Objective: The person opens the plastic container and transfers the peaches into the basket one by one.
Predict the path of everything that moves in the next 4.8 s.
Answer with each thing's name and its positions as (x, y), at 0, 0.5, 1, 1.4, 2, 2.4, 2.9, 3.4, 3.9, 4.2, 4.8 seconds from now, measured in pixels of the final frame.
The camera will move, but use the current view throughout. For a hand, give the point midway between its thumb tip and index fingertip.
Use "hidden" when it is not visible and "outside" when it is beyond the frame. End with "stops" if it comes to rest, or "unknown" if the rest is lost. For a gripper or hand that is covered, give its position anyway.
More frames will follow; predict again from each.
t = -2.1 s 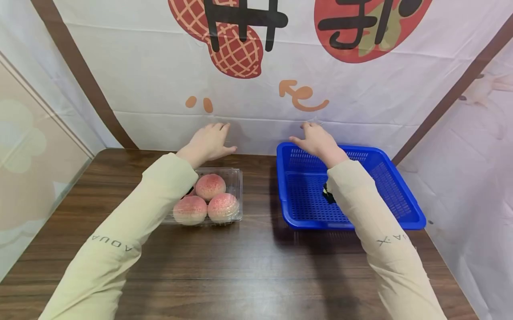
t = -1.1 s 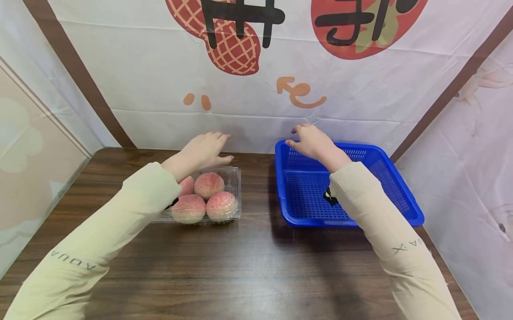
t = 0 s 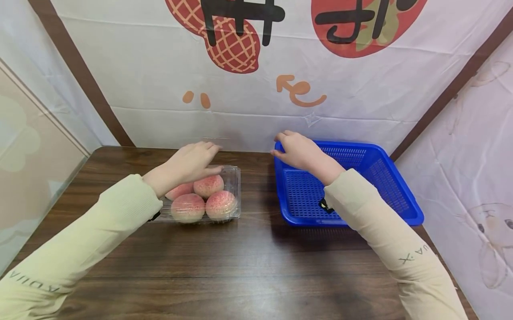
left hand: (211, 158) (205, 161) (198, 163) (192, 166) (187, 168) (183, 170) (181, 174) (178, 176) (173, 176) (169, 176) (165, 175)
right hand: (262, 148) (259, 151) (254, 156) (251, 161) (249, 164) (245, 170) (241, 175) (239, 178) (235, 181) stops

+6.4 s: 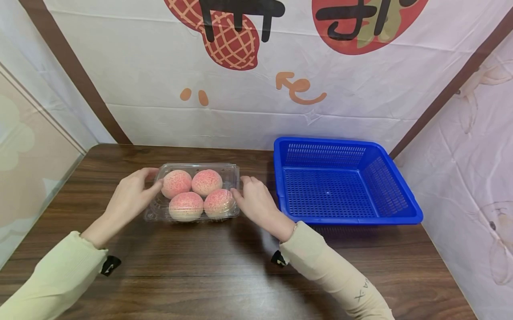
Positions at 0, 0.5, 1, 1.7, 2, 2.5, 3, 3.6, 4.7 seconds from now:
left hand: (150, 175) (147, 178) (143, 182) (143, 188) (143, 190) (143, 191) (143, 196) (141, 200) (142, 211)
right hand: (227, 183) (228, 184) (227, 186) (227, 189) (226, 190) (226, 191) (227, 193) (228, 200) (228, 204)

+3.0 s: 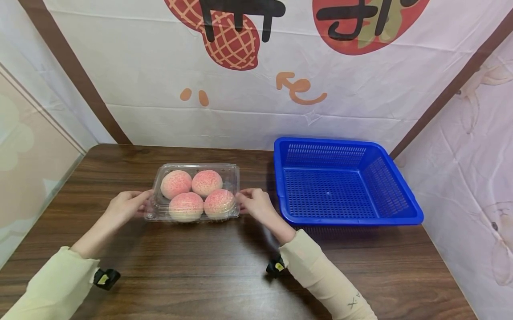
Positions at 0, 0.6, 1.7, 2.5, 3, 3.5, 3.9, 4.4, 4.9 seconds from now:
left hand: (143, 197) (141, 200) (142, 212) stops
right hand: (227, 194) (228, 200) stops

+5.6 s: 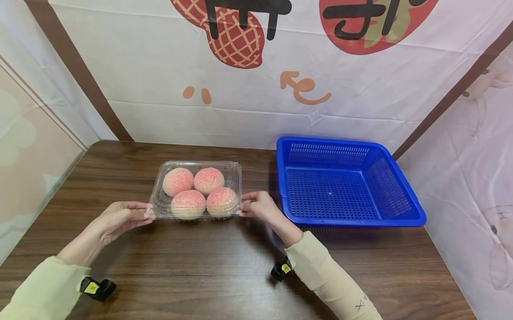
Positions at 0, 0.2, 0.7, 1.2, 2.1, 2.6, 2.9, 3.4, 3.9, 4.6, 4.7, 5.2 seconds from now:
left hand: (142, 212) (140, 212) (140, 212) (141, 211) (140, 209) (144, 207) (141, 205) (142, 201) stops

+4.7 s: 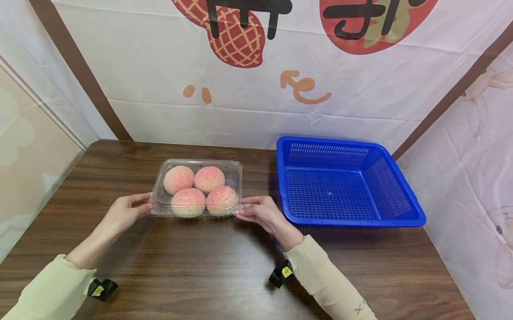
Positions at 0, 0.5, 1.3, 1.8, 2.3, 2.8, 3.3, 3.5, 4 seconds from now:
left hand: (144, 199) (144, 199) (145, 198) (144, 197) (143, 192) (138, 183) (138, 175) (133, 171) (133, 163)
right hand: (230, 207) (228, 208) (228, 206) (228, 202) (231, 190) (229, 186) (230, 179) (230, 175) (229, 170)

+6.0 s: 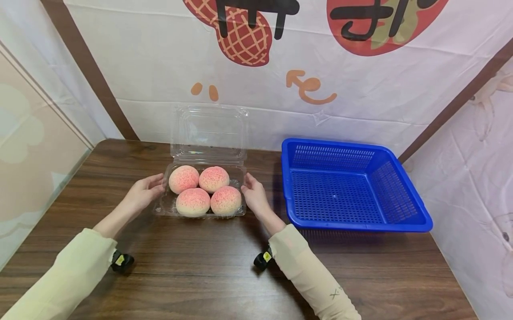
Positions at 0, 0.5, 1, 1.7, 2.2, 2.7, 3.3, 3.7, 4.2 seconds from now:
left hand: (154, 180) (155, 184) (154, 186) (154, 190) stops
right hand: (235, 178) (234, 182) (234, 185) (233, 190) (233, 192) (234, 192) (231, 187) (220, 192) (214, 198)

